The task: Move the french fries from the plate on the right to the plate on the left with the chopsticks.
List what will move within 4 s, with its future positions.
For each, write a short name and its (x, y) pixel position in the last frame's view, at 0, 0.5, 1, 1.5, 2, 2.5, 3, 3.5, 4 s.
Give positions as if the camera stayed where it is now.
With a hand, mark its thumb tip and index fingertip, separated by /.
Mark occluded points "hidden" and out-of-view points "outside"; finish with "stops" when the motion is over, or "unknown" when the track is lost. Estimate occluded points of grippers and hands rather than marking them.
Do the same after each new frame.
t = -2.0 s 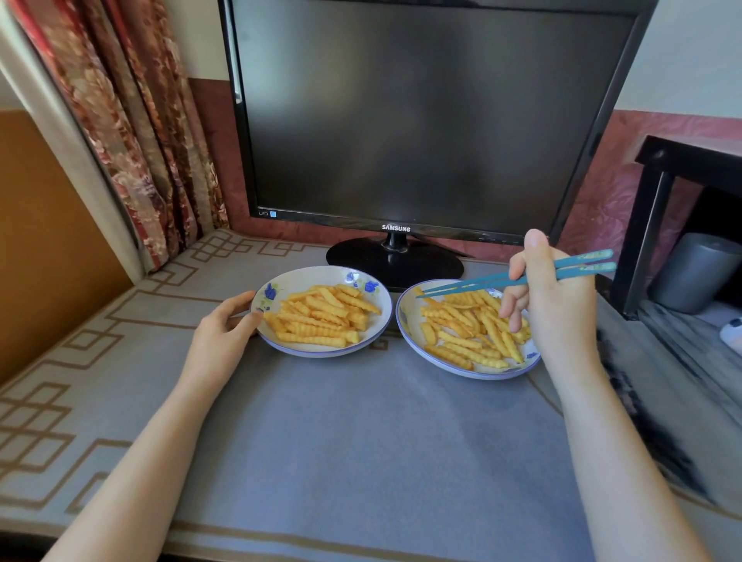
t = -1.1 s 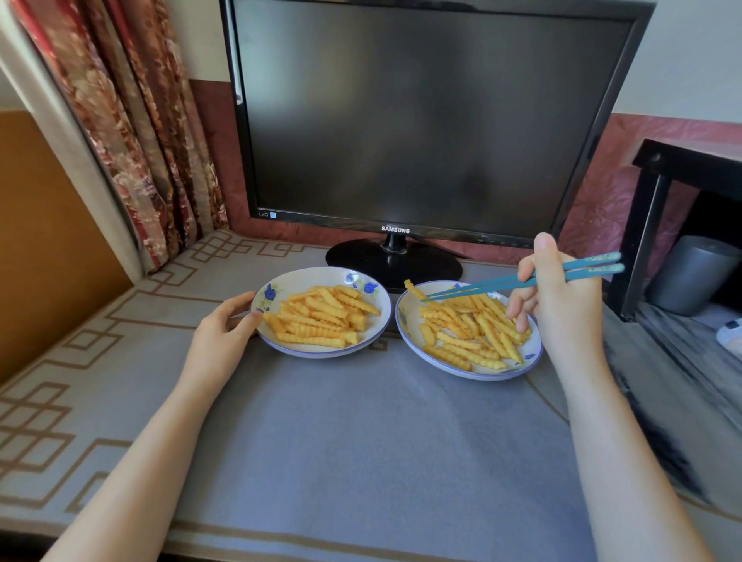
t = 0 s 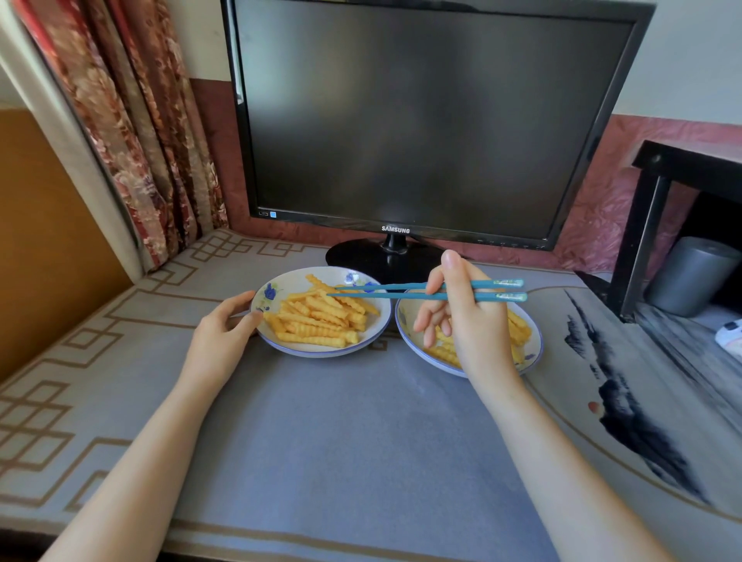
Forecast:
pair of blue chopsticks: (427, 291) (502, 270) (531, 282) (522, 282) (459, 276) (392, 292) (459, 267) (536, 274) (522, 279)
crinkle-cut french fry: hidden hidden hidden (426, 299) (336, 269) (331, 277) (327, 284) stops
right hand: (450, 254)/(434, 293) (532, 231)/(504, 268) (549, 237)/(530, 276) (547, 238)/(524, 278) (499, 238)/(473, 279) (404, 262)/(391, 298) (487, 234)/(463, 266) (559, 232)/(536, 269) (533, 236)/(518, 279)

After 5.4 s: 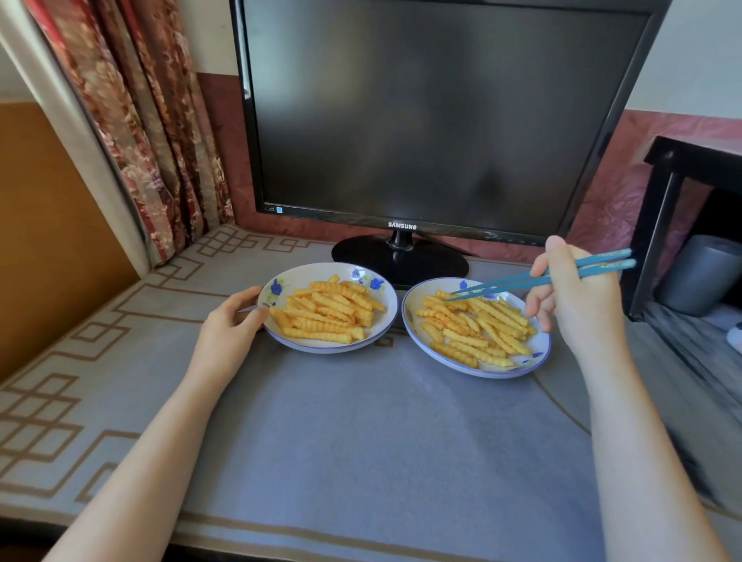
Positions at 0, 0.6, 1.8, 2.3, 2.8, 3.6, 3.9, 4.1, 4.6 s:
pair of blue chopsticks: (539, 278) (539, 268) (475, 267) (543, 276) (533, 276) (415, 278) (420, 277) (465, 269) (539, 279)
crinkle-cut french fry: (449, 299) (434, 270) (302, 282) stops
crinkle-cut french fry: hidden hidden (435, 301) (435, 301) (434, 294) (336, 265) (332, 277) stops
right hand: (557, 238)/(539, 274) (574, 228)/(544, 267) (499, 229)/(478, 265) (566, 238)/(549, 268) (558, 228)/(537, 271) (430, 246)/(418, 282) (439, 245)/(426, 278) (487, 230)/(468, 267) (564, 232)/(545, 270)

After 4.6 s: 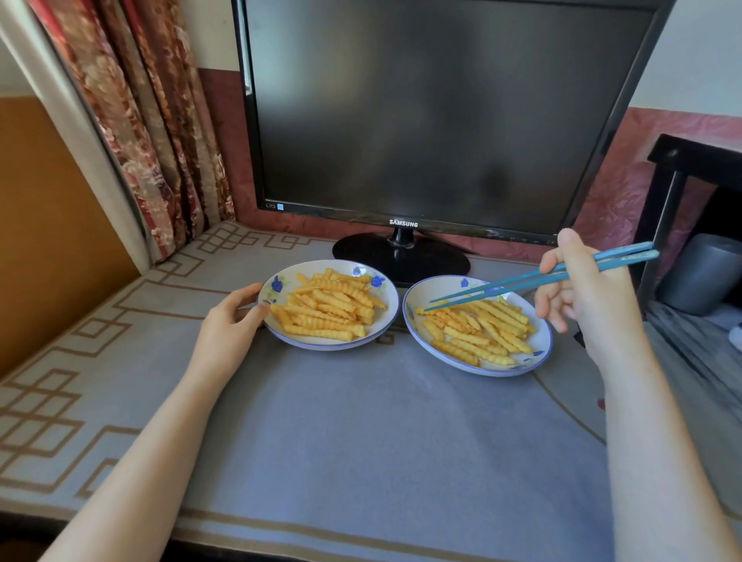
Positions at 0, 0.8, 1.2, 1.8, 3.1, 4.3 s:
pair of blue chopsticks: (541, 277) (519, 277) (545, 279) (498, 270) (528, 274) (462, 269)
crinkle-cut french fry: hidden hidden (438, 300) (390, 272) (367, 282) hidden
crinkle-cut french fry: hidden hidden hidden (447, 301) (438, 288) (344, 274)
long crinkle-cut french fry: (431, 314) (425, 295) (427, 307) stops
right hand: (567, 230)/(548, 268) (538, 230)/(521, 271) (562, 231)/(549, 272) (531, 227)/(504, 268) (554, 228)/(526, 271) (489, 230)/(467, 268)

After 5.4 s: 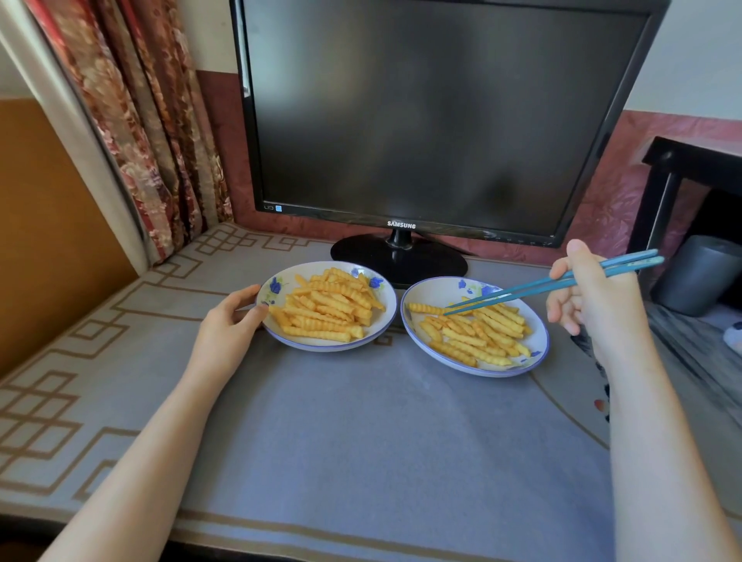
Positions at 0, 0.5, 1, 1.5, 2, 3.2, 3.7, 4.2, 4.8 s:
pair of blue chopsticks: (553, 284) (546, 276) (461, 274) (402, 283) (528, 276) (530, 265) (399, 294) (485, 267) (574, 271)
long crinkle-cut french fry: (428, 309) (427, 286) (339, 271) (345, 276) stops
crinkle-cut french fry: (431, 330) (431, 330) (431, 330) (431, 330) (431, 330) (397, 275) (304, 301) stops
right hand: (576, 240)/(556, 275) (584, 232)/(555, 270) (499, 234)/(473, 274) (420, 247)/(405, 285) (551, 233)/(538, 269) (569, 221)/(544, 261) (416, 257)/(404, 297) (516, 223)/(495, 264) (599, 228)/(576, 264)

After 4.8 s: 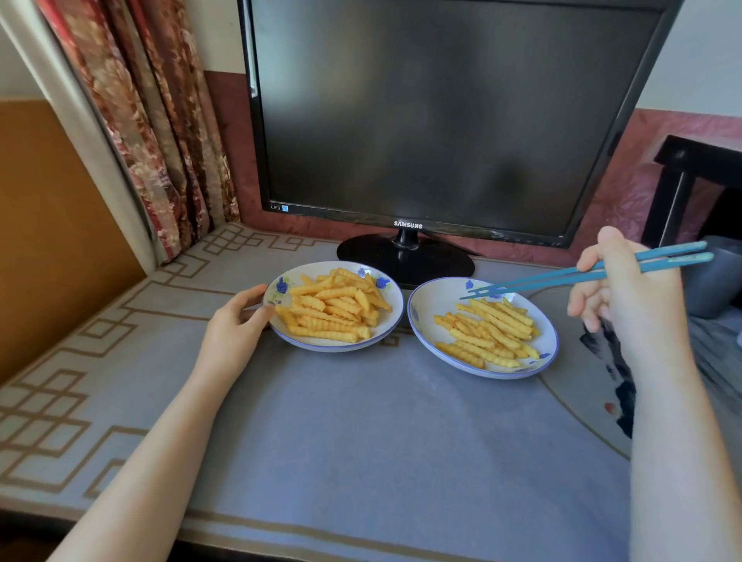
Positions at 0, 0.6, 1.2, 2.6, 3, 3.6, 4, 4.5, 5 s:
pair of blue chopsticks: (586, 272) (587, 271) (574, 283) (456, 273) (541, 275) (559, 286) (553, 268) (479, 281) (528, 266)
crinkle-cut french fry: (472, 309) (472, 301) (451, 308) (349, 280) stops
short crinkle-cut french fry: (443, 321) (443, 321) (443, 321) (443, 321) (443, 321) (444, 323) (422, 280) (373, 284) (370, 282)
right hand: (611, 228)/(588, 265) (617, 219)/(589, 266) (596, 235)/(578, 275) (479, 235)/(461, 274) (566, 232)/(548, 270) (577, 235)/(563, 275) (590, 221)/(563, 263) (505, 239)/(488, 280) (560, 224)/(538, 262)

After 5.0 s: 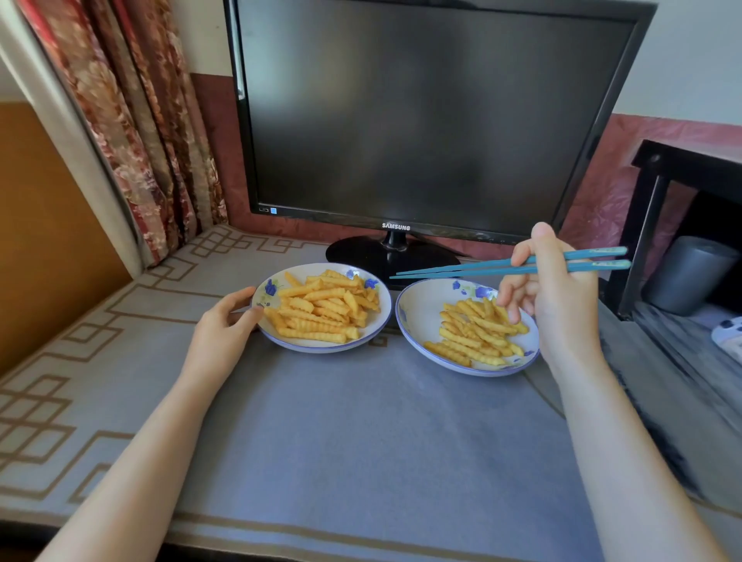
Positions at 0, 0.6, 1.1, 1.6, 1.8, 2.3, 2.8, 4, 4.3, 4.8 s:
pair of blue chopsticks: (510, 267) (552, 291) (560, 292) (541, 290) (535, 293) (566, 299) (563, 295) (533, 294) (540, 300) (535, 295)
crinkle-cut french fry: hidden (464, 308) (465, 309) (438, 296) (437, 303) (443, 302) (443, 287) (321, 295) stops
crinkle-cut french fry: hidden hidden hidden hidden hidden (434, 307) (434, 307) (434, 307) (433, 307) (433, 288)
right hand: (540, 225)/(519, 262) (569, 251)/(550, 288) (575, 249)/(558, 291) (569, 246)/(544, 288) (562, 251)/(539, 289) (598, 259)/(573, 294) (602, 256)/(571, 292) (562, 259)/(535, 293) (565, 262)/(545, 297) (566, 259)/(541, 295)

